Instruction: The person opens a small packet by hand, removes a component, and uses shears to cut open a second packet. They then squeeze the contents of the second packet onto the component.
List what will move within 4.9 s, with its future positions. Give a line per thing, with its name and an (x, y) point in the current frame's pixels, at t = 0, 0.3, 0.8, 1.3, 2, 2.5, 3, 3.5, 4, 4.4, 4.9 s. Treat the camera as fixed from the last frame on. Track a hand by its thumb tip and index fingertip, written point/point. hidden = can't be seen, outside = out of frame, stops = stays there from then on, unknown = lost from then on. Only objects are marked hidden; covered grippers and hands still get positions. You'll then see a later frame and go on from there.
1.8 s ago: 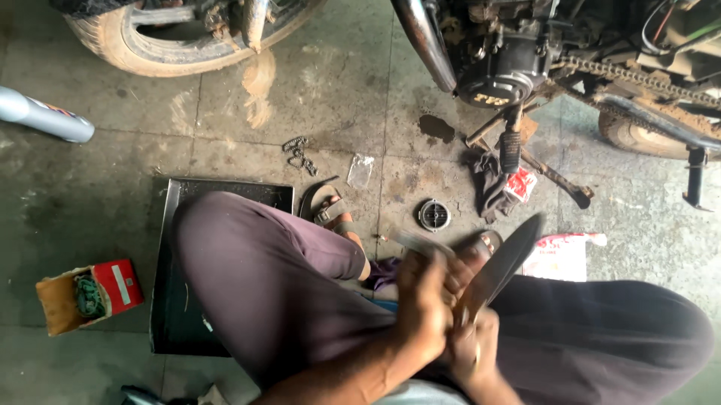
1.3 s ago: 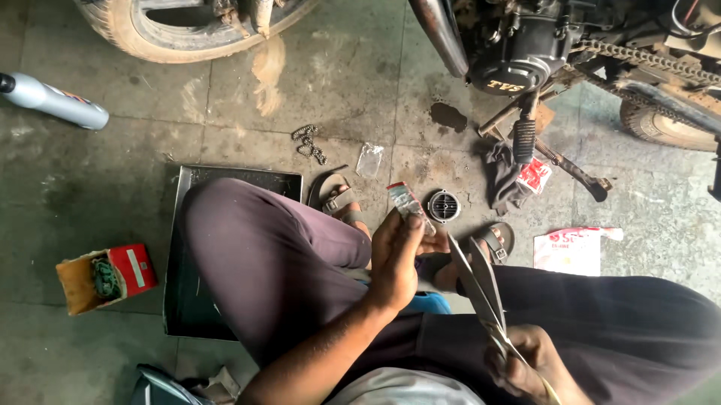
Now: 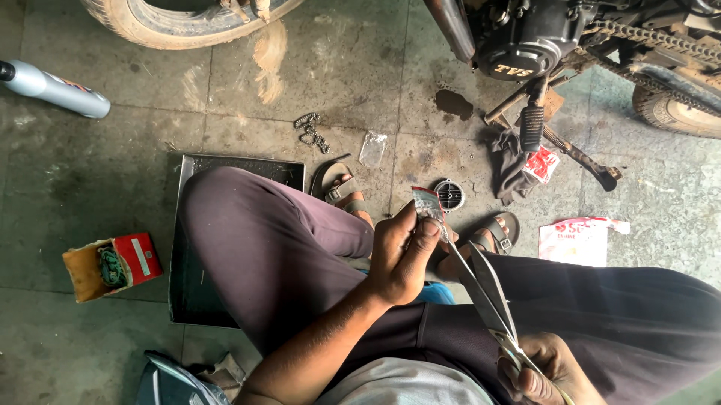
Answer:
large metal shears with brass handles: (504, 326) (502, 327) (502, 331) (500, 334) (502, 330) (499, 332) (496, 332) (494, 331) (492, 331) (492, 328) (488, 326)
left hand: (432, 224)/(445, 223) (437, 228)/(446, 226) (432, 229)/(448, 232) (430, 226)/(443, 229) (436, 231)/(442, 234) (429, 226)/(440, 230) (434, 229)/(437, 236) (431, 231)/(435, 242) (433, 231)/(435, 243) (439, 232)/(441, 236) (440, 231)/(442, 239)
right hand: (530, 379)/(532, 389) (534, 380)/(533, 392) (534, 384)/(533, 395) (530, 387)/(529, 400) (546, 383)/(538, 399) (546, 384)/(532, 401) (546, 380)/(526, 401) (523, 377)/(520, 398) (537, 379)/(521, 397) (523, 376)/(511, 388) (504, 373)/(499, 379)

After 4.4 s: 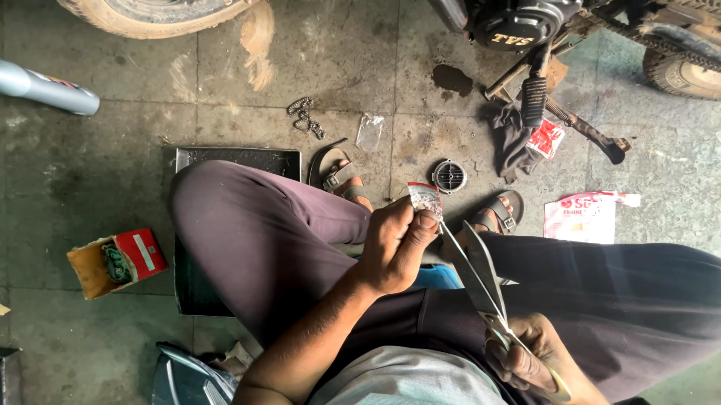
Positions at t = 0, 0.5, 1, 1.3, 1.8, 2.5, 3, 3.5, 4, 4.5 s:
large metal shears with brass handles: (493, 312) (489, 308) (485, 303) (484, 302) (482, 302) (572, 246) (497, 292) (496, 295) (481, 207) (467, 195)
small red and silver packet: (425, 199) (426, 196) (424, 196) (427, 195) (434, 201) (488, 255) (407, 186) (425, 192) (400, 177) (417, 174)
left hand: (432, 218)/(435, 222) (434, 217)/(437, 225) (431, 217)/(435, 226) (434, 219)/(438, 229) (438, 219)/(439, 227) (474, 271)/(471, 273) (420, 204)/(430, 212) (428, 209)/(428, 219) (415, 194)/(423, 203) (422, 196)/(427, 202)
right hand: (525, 360)/(514, 370) (505, 357)/(502, 361) (496, 345)/(497, 351) (496, 346)/(493, 351) (499, 347)/(490, 352) (555, 330)/(520, 319) (521, 335)/(504, 337) (521, 345)/(517, 350) (470, 235)/(486, 252) (424, 212)/(431, 209)

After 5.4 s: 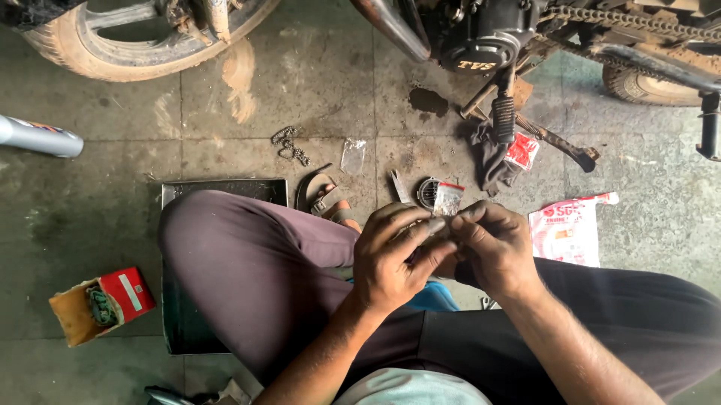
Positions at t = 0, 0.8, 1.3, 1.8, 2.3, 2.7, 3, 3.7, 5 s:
small red and silver packet: (446, 201) (455, 215) (461, 209) (460, 207) (457, 206) (455, 209) (460, 207) (445, 211) (481, 218)
left hand: (451, 242)/(438, 218) (439, 234)/(431, 226) (441, 240)/(439, 229) (436, 230)/(433, 219) (425, 227)/(432, 220) (435, 229)/(430, 217) (436, 229)/(434, 215) (417, 217)/(417, 217) (448, 225)/(449, 212)
right hand: (463, 223)/(465, 225) (454, 224)/(463, 243) (462, 214)/(464, 243) (461, 214)/(468, 238) (458, 212)/(462, 235) (456, 216)/(459, 237) (464, 211)/(463, 234) (456, 220)/(453, 212) (477, 228)/(469, 243)

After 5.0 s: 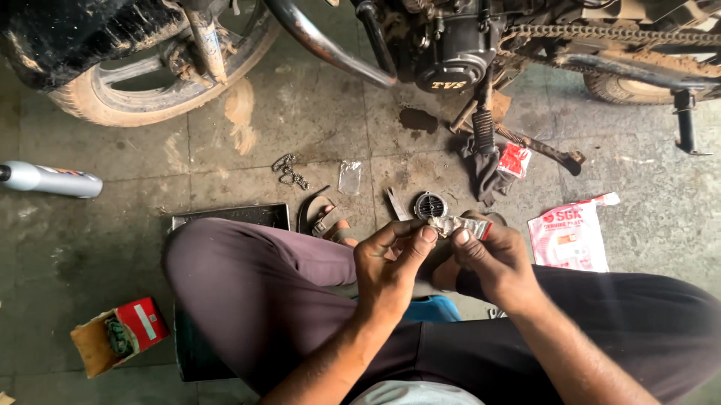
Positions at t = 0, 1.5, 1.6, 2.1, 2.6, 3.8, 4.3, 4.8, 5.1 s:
small red and silver packet: (462, 227) (437, 237) (425, 228) (440, 244) (446, 245) (445, 242) (444, 240) (441, 240) (440, 235)
left hand: (430, 235)/(431, 224) (420, 243)/(422, 231) (412, 233)/(414, 224) (435, 250)/(433, 248) (442, 248)/(439, 246) (438, 243)/(440, 236) (434, 238)/(434, 239) (427, 227)/(427, 226) (420, 229)/(421, 226)
right hand: (461, 238)/(456, 253) (462, 232)/(459, 235) (479, 230)/(480, 228) (445, 268)/(456, 260) (452, 252)/(463, 263) (444, 258)/(461, 253) (442, 248)/(452, 259) (451, 247)/(460, 259) (450, 246)/(446, 237)

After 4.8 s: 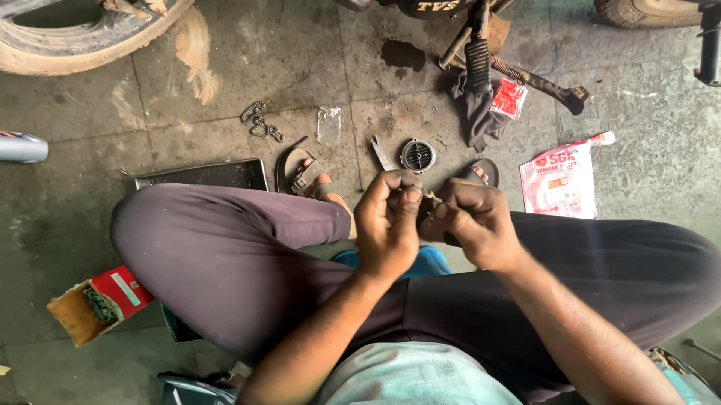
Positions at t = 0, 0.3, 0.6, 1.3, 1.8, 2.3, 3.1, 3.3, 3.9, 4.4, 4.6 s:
small red and silver packet: (434, 202) (433, 198) (431, 190) (437, 199) (439, 231) (459, 193) (450, 193) (444, 196) (447, 226) (411, 180) (426, 191)
left hand: (418, 190)/(418, 188) (410, 192)/(412, 188) (409, 194)/(410, 189) (412, 196)/(421, 180) (391, 182)/(394, 178) (403, 201)/(413, 185) (439, 215)/(438, 203) (433, 220)/(435, 209) (439, 226)/(439, 229) (385, 188)/(391, 179) (405, 201)/(409, 192)
right hand: (445, 209)/(454, 222) (445, 212)/(440, 200) (435, 206)/(440, 186) (445, 205)/(446, 201) (456, 214)/(440, 232) (474, 195)/(458, 198) (453, 218)/(458, 211) (443, 222)/(450, 215) (452, 233)/(464, 240) (454, 217)/(451, 211) (441, 230)/(438, 213)

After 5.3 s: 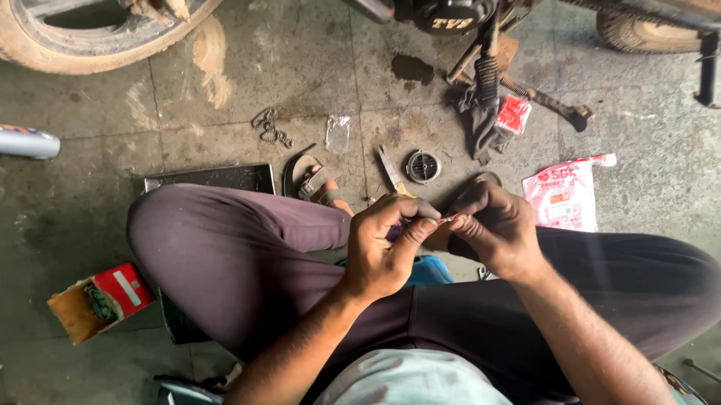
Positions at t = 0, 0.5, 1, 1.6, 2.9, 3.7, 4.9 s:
small red and silver packet: (446, 219) (437, 218) (448, 220) (443, 217) (438, 194) (442, 197) (432, 210)
left hand: (430, 220)/(433, 217) (434, 222)/(432, 205) (449, 229)/(428, 199) (430, 216)/(432, 208) (436, 209)/(429, 204) (436, 206)/(432, 200) (422, 210)/(421, 203)
right hand: (450, 224)/(459, 222) (456, 231)/(449, 226) (456, 214)/(452, 214) (463, 211)/(458, 217) (448, 215)/(447, 219) (446, 215)/(447, 217) (435, 223)/(444, 222)

